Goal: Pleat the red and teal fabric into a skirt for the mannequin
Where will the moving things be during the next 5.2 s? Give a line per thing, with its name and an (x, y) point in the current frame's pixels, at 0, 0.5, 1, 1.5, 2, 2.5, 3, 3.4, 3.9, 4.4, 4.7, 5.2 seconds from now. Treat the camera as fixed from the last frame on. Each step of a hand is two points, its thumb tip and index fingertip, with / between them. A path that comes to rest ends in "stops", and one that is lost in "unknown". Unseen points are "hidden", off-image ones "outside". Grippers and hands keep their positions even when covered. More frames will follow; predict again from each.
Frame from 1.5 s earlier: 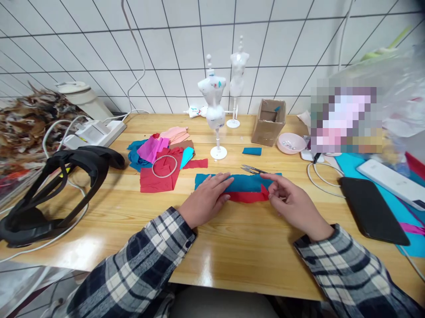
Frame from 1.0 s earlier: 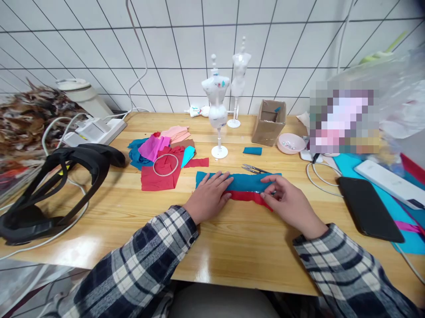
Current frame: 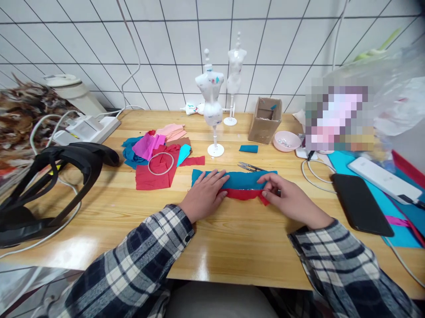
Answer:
left hand: (226, 192)/(230, 178) (227, 191)/(231, 178) (226, 191)/(230, 177) (226, 192)/(230, 177) (228, 187)/(229, 174) (249, 226)/(244, 191) (248, 225)/(244, 191) (249, 227)/(246, 191) (247, 225)/(245, 191) (237, 219)/(232, 183) (231, 213)/(228, 184) (226, 208)/(228, 184)
right hand: (263, 193)/(257, 186) (264, 192)/(261, 195) (266, 187)/(254, 190) (264, 187)/(253, 190) (263, 187)/(253, 190) (264, 184)/(256, 187) (264, 189)/(262, 185) (263, 189)/(263, 182) (260, 205)/(245, 186) (253, 206)/(239, 185) (246, 207)/(234, 186) (239, 206)/(229, 186)

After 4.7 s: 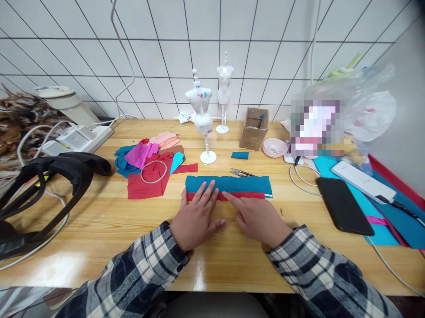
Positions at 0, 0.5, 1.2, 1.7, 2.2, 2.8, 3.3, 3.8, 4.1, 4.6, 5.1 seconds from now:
long teal fabric strip: (228, 184) (228, 184) (225, 182) (216, 183) (212, 182) (213, 180) (210, 187) (213, 181) (216, 182) (215, 184) (213, 179)
long red fabric strip: (222, 197) (222, 197) (221, 194) (206, 195) (208, 194) (208, 188) (203, 195) (214, 186) (216, 189) (206, 185) (204, 186)
white tape backing strip: (268, 195) (268, 195) hidden hidden (227, 200) (224, 199) (211, 220) (232, 204) (227, 204) (215, 196) (216, 197)
left hand: (223, 219)/(220, 191) (219, 215)/(220, 191) (209, 200)/(211, 186) (231, 224)/(231, 198) (213, 191)/(212, 194) (224, 198)/(226, 199) (221, 201)/(223, 208) (233, 220)/(229, 225) (234, 222)/(226, 218) (229, 208)/(228, 213) (227, 208)/(228, 204)
right hand: (237, 213)/(225, 193) (231, 212)/(221, 193) (262, 194)/(252, 184) (243, 206)/(240, 205) (237, 203)/(235, 202) (234, 207)/(231, 202) (224, 209)/(206, 195) (233, 186)/(229, 173) (230, 190)/(226, 177) (229, 205)/(225, 202) (225, 207)/(215, 193)

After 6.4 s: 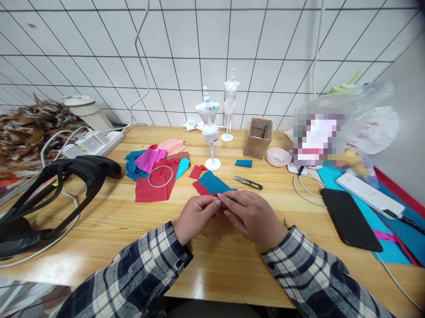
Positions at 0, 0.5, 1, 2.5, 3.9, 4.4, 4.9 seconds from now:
white tape backing strip: hidden (222, 206) hidden (218, 198) stops
left hand: (223, 203)/(226, 209) (225, 208)/(226, 214) (224, 210)/(225, 219) (222, 199)/(223, 208) (220, 205)/(222, 213) stops
right hand: (227, 213)/(217, 198) (229, 208)/(225, 206) (229, 208)/(227, 210) (230, 205)/(218, 199) (229, 209)/(218, 204) stops

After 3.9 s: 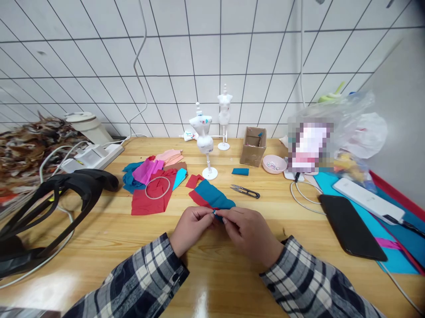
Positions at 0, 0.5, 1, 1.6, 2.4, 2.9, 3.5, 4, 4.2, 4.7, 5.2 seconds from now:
long teal fabric strip: (218, 198) (218, 197) (218, 197) (218, 199) (220, 200) (219, 213) (208, 206) (206, 203) (208, 198) (204, 195) (217, 201)
long red fabric strip: (201, 201) (201, 200) (203, 201) (206, 205) (213, 206) (216, 199) (211, 190) (194, 190) (190, 189) (186, 192) (196, 204)
white tape backing strip: (214, 213) (214, 211) (215, 212) (222, 221) (224, 217) (232, 203) (259, 166) (259, 141) (263, 146) hidden hidden
left hand: (217, 216)/(219, 225) (218, 213)/(220, 221) (217, 216)/(220, 223) (223, 224)/(223, 233) (224, 223)/(228, 225) (212, 215)/(218, 217) (191, 204)/(200, 201) (192, 196)/(202, 197) (193, 197)/(204, 196) (195, 206)/(198, 214) (224, 229)/(234, 220)
right hand: (226, 220)/(215, 215) (226, 221)/(215, 213) (226, 221)/(216, 215) (226, 221)/(224, 223) (225, 220)/(225, 222) (237, 199)/(239, 203) (262, 165)/(266, 167) (260, 142)/(258, 141) (267, 147)/(264, 142) (255, 157)/(253, 162) (231, 209)/(225, 201)

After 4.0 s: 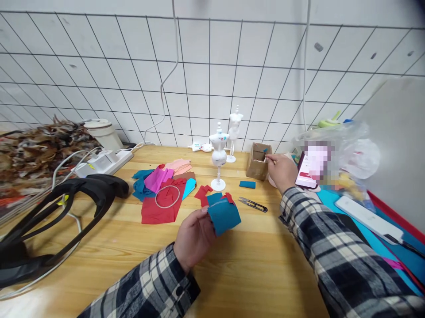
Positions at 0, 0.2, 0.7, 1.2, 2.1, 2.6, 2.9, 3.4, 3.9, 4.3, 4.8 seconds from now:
long teal fabric strip: (222, 213) (223, 209) (220, 205) (230, 211) (224, 213) (221, 215) (217, 214) stops
long red fabric strip: (214, 200) (208, 198) (205, 202) (214, 214) (228, 228) (218, 229) stops
left hand: (211, 206)/(221, 207) (210, 207)/(221, 206) (213, 216)/(217, 223) (240, 240)/(249, 232) (231, 228)/(233, 217) (234, 228)/(239, 213) (235, 229)/(236, 214) (234, 230)/(235, 214) (234, 232)/(234, 216) (201, 187)/(198, 183) (198, 188)/(194, 188)
right hand: (268, 158)/(266, 156) (275, 162)/(272, 157) (266, 171)/(263, 176) (248, 220)/(240, 212) (262, 211)/(266, 221) (259, 217)/(268, 230) (244, 225)/(254, 229) (251, 228)/(264, 232) (258, 213)/(270, 221) (262, 207)/(267, 214) (258, 207)/(255, 203)

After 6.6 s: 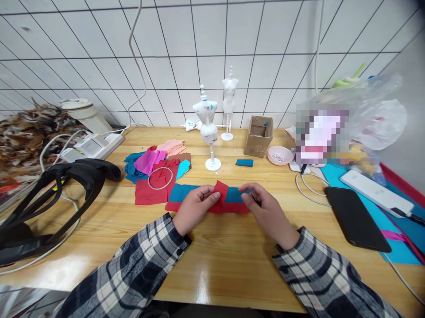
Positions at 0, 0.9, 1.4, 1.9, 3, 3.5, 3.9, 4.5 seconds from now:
black thread snips: (251, 194) (233, 201) (232, 204) (232, 205) hidden hidden hidden hidden
short red fabric piece: (220, 194) (220, 196) (222, 194) (221, 196) (225, 200) stops
left hand: (225, 194)/(224, 196) (227, 194)/(224, 198) (228, 201)/(226, 195) (229, 200)/(227, 195) (232, 204)/(231, 199) stops
right hand: (243, 194)/(241, 194) (233, 204)/(234, 209) (231, 206)/(234, 213) (233, 205)/(237, 216) (233, 204)/(235, 213) stops

